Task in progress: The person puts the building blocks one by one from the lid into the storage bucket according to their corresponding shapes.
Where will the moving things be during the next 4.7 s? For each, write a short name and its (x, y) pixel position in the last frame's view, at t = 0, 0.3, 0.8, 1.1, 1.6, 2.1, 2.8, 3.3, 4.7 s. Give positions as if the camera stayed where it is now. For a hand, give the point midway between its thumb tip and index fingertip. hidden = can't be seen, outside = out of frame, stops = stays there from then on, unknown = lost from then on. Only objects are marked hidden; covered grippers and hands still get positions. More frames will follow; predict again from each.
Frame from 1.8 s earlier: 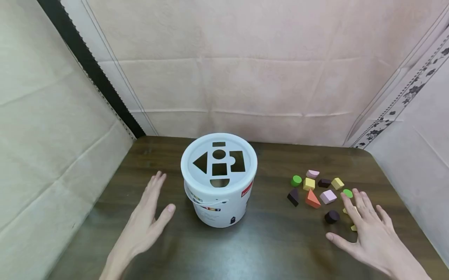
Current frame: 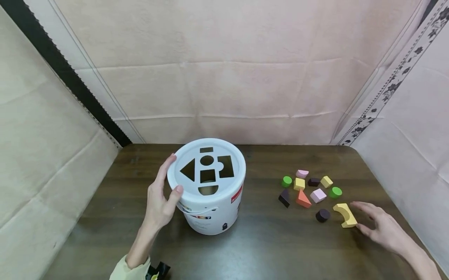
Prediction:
yellow arch block: (346, 215) (346, 215) (346, 215) (346, 215) (346, 212) (337, 204) (317, 192) (295, 177) (258, 161)
right hand: (352, 216) (349, 215) (346, 215) (344, 216) (344, 214) (335, 206) (317, 194) (295, 179) (258, 163)

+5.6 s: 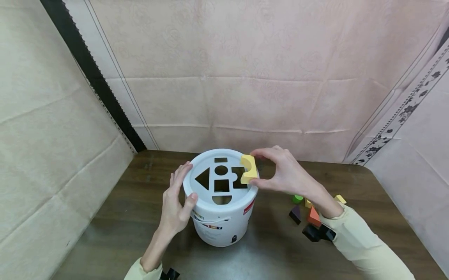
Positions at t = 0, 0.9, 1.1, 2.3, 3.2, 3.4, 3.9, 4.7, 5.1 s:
yellow arch block: (250, 169) (241, 173) (240, 177) hidden hidden hidden hidden hidden hidden
right hand: (249, 171) (241, 175) (241, 176) (315, 176) (354, 199) (359, 204) (360, 211) (354, 213) (352, 212)

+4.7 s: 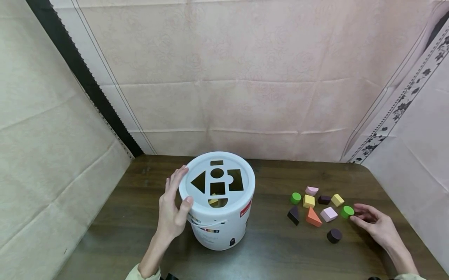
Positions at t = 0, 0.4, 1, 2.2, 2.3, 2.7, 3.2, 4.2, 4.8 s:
green cylinder block: (347, 212) (347, 212) (347, 212) (339, 195) (337, 193) (327, 185) (312, 177) (269, 169) (243, 170)
right hand: (352, 212) (349, 211) (349, 212) (340, 195) (338, 193) (328, 185) (314, 178) (272, 169) (245, 169)

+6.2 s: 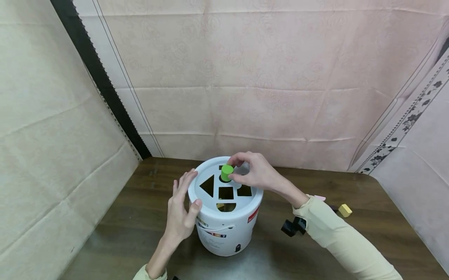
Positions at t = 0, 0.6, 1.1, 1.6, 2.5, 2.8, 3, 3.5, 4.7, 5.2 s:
right hand: (227, 173) (255, 162) (310, 170) (336, 194) (348, 226) (350, 234) (349, 238) (347, 243) (341, 244) (342, 241)

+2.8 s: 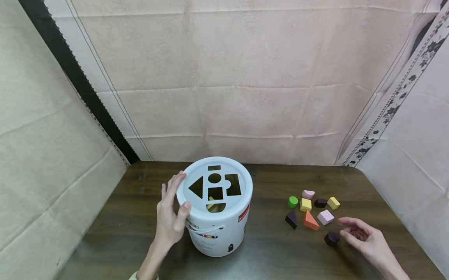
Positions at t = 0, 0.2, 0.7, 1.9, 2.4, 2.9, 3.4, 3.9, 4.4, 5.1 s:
dark purple cylinder block: (332, 239) (332, 239) (332, 239) (331, 239) (332, 235) (331, 227) (326, 220) (317, 212) (311, 205) (299, 190)
right hand: (338, 227) (338, 230) (336, 235) (331, 237) (331, 233) (330, 227) (326, 219) (317, 212) (310, 204) (299, 191)

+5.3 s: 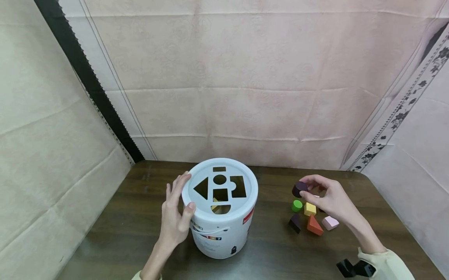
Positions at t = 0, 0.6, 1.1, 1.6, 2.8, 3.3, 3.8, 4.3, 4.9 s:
dark purple cylinder block: (300, 190) (283, 178) (264, 172) (244, 170) (221, 174) hidden hidden hidden hidden
right hand: (300, 190) (283, 178) (264, 172) (244, 170) (221, 173) (224, 168) (251, 165) (288, 171) (328, 188)

